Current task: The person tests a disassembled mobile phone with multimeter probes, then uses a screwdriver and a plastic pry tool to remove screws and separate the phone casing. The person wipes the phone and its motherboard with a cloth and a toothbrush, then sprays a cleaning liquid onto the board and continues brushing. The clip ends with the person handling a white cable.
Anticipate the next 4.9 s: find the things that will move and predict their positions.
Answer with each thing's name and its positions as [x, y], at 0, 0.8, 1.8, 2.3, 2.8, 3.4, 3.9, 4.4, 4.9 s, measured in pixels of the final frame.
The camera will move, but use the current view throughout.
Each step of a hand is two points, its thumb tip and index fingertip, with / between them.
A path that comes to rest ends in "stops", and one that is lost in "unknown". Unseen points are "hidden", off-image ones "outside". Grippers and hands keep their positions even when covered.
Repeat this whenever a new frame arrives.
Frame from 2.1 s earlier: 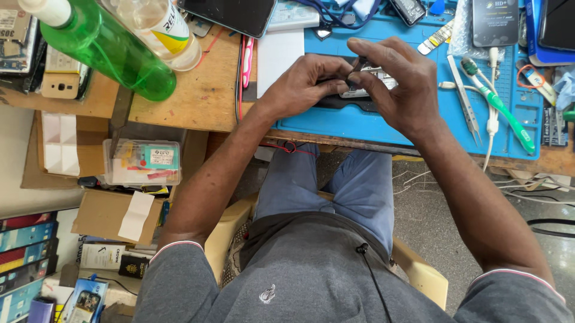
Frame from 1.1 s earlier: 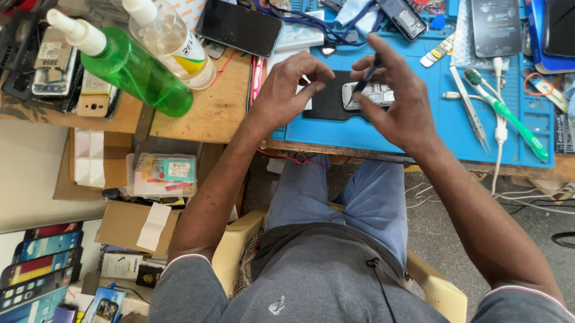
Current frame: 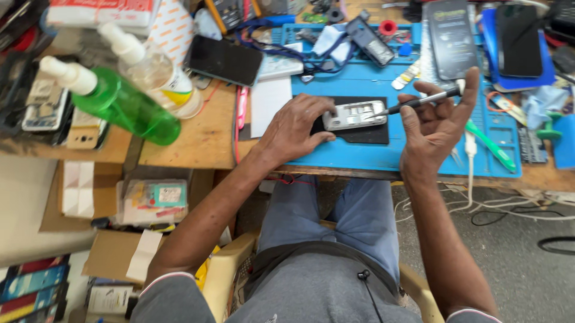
silver mobile phone body: [355, 115] [351, 124] [344, 126] [349, 128] [337, 129] [342, 128] [339, 129] [344, 128] [349, 128]
black and silver precision screwdriver: [417, 102] [349, 96] [328, 93] [329, 86] [323, 98] [329, 93] [326, 94] [331, 87] [342, 91]
left hand: [331, 135]/[331, 113] [334, 145]/[331, 103] [339, 144]/[326, 95] [336, 144]/[323, 98] [332, 145]/[319, 101] [333, 146]/[321, 102] [333, 145]/[321, 99] [335, 143]/[323, 99] [339, 143]/[326, 94]
right hand: [402, 111]/[473, 82] [341, 104]/[357, 69] [325, 107]/[315, 74] [324, 109]/[323, 66] [320, 108]/[311, 76] [328, 108]/[318, 69] [328, 111]/[318, 70] [330, 107]/[329, 63] [342, 107]/[346, 59]

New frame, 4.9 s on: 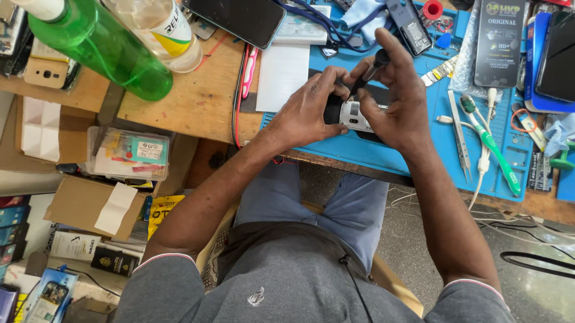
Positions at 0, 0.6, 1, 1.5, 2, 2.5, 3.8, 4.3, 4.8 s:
black and silver precision screwdriver: [367, 76] [391, 67] [426, 55] [450, 48] [454, 46] [433, 50] [421, 53] [421, 53] [462, 62]
left hand: [347, 131]/[346, 75] [347, 132]/[349, 82] [351, 123]/[345, 98] [345, 125]/[337, 103] [343, 91]/[337, 89] [338, 115]/[343, 105] [337, 126]/[339, 121] [330, 124]/[336, 118] [348, 74]/[345, 68]
right hand: [361, 93]/[382, 39] [377, 82]/[434, 28] [404, 67]/[485, 33] [424, 58]/[519, 37] [425, 58]/[521, 37] [419, 65]/[504, 48] [415, 54]/[464, 35] [414, 53]/[457, 39] [438, 81]/[531, 60]

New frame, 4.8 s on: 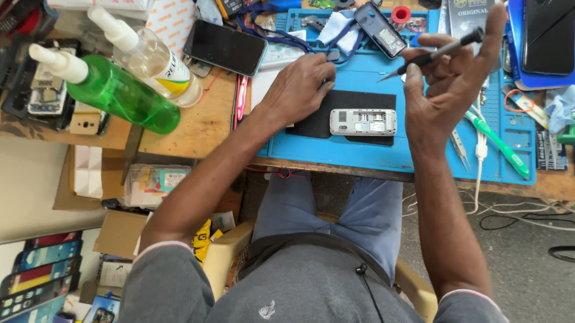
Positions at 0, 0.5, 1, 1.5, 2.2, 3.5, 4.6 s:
silver mobile phone body: [363, 122] [360, 121] [345, 118] [353, 118] [352, 119] [356, 116] [358, 115]
black and silver precision screwdriver: [431, 56] [411, 108] [427, 115] [410, 115] [396, 115] [399, 105] [397, 105]
left hand: [333, 85]/[329, 80] [343, 135]/[351, 103] [330, 133]/[340, 103] [348, 134]/[362, 124] [348, 131]/[361, 107] [385, 123]/[394, 91] [386, 128]/[394, 90]
right hand: [417, 78]/[491, 43] [399, 115]/[459, 89] [410, 119]/[471, 96] [396, 120]/[443, 94] [380, 123]/[403, 95] [391, 110]/[404, 82] [384, 116]/[402, 80]

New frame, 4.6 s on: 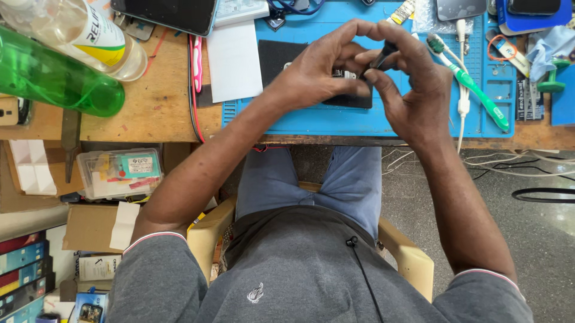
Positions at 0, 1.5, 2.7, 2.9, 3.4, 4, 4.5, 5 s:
silver mobile phone body: [334, 75] [334, 78] [329, 87] [330, 88] [331, 85] [290, 83] [285, 76] [309, 82]
black and silver precision screwdriver: [377, 61] [407, 44] [392, 66] [390, 67] [375, 44] [364, 41] [354, 39] [363, 42]
left hand: [365, 89]/[373, 43] [350, 85]/[348, 73] [327, 102]/[346, 69] [326, 103]/[344, 70] [323, 100]/[340, 70] [296, 95]/[307, 68] [291, 91]/[303, 62] [307, 95]/[327, 69]
right hand: [363, 74]/[383, 29] [390, 62]/[473, 12] [375, 73]/[435, 38] [374, 76]/[429, 42] [353, 58]/[391, 12] [320, 58]/[336, 11] [330, 53]/[358, 4] [340, 51]/[349, 8]

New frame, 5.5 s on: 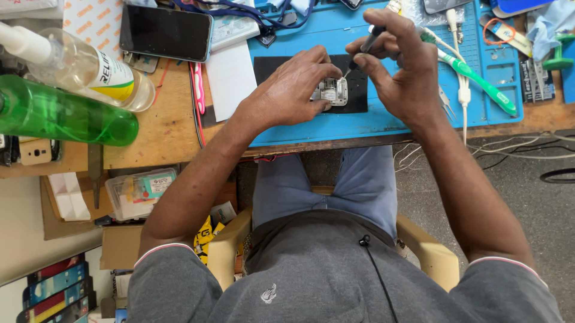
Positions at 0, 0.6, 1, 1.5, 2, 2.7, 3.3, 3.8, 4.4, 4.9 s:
silver mobile phone body: [327, 92] [327, 91] [327, 92] [328, 92] [331, 91] [331, 90] [313, 91] [318, 91] [269, 66] [274, 76]
black and silver precision screwdriver: [363, 48] [363, 48] [363, 45] [364, 42] [360, 42] [366, 41] [413, 3] [381, 63] [381, 83] [381, 83]
left hand: [324, 104]/[338, 74] [324, 106]/[337, 74] [322, 105]/[335, 75] [324, 103]/[337, 75] [340, 109]/[339, 78] [340, 110]/[341, 76] [302, 39]/[298, 41] [302, 111]/[309, 74] [260, 49]/[245, 22] [252, 55]/[250, 28]
right hand: [357, 57]/[373, 16] [358, 53]/[375, 11] [358, 56]/[377, 9] [356, 56]/[372, 1] [356, 62]/[366, 12] [358, 61]/[381, 8] [389, 34]/outside [370, 79]/[369, 47] [426, 41]/[424, 32] outside

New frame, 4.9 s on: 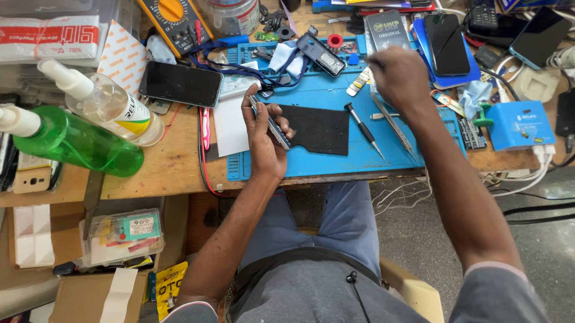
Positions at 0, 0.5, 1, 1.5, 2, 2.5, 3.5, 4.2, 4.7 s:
silver mobile phone body: [271, 123] [283, 126] [287, 127] [289, 128] [293, 128] [291, 124] [306, 126] [312, 135] [320, 141]
blue plastic pry pick: [353, 59] [347, 84] [312, 145] [314, 146] [309, 143] [295, 115] [324, 127] [326, 134] [325, 133]
left hand: [256, 105]/[255, 85] [267, 103]/[270, 95] [273, 102]/[275, 98] [274, 104]/[278, 100] [284, 107]/[285, 103] [282, 107]/[291, 103] [326, 139]/[311, 106] [330, 145]/[318, 117] [336, 154]/[328, 122]
right hand: [366, 64]/[364, 55] [346, 86]/[344, 80] [313, 148]/[315, 137] [312, 149]/[314, 138] [310, 146]/[312, 137] [297, 117]/[299, 110] [324, 130]/[328, 122] [327, 137]/[332, 129] [329, 138]/[330, 127]

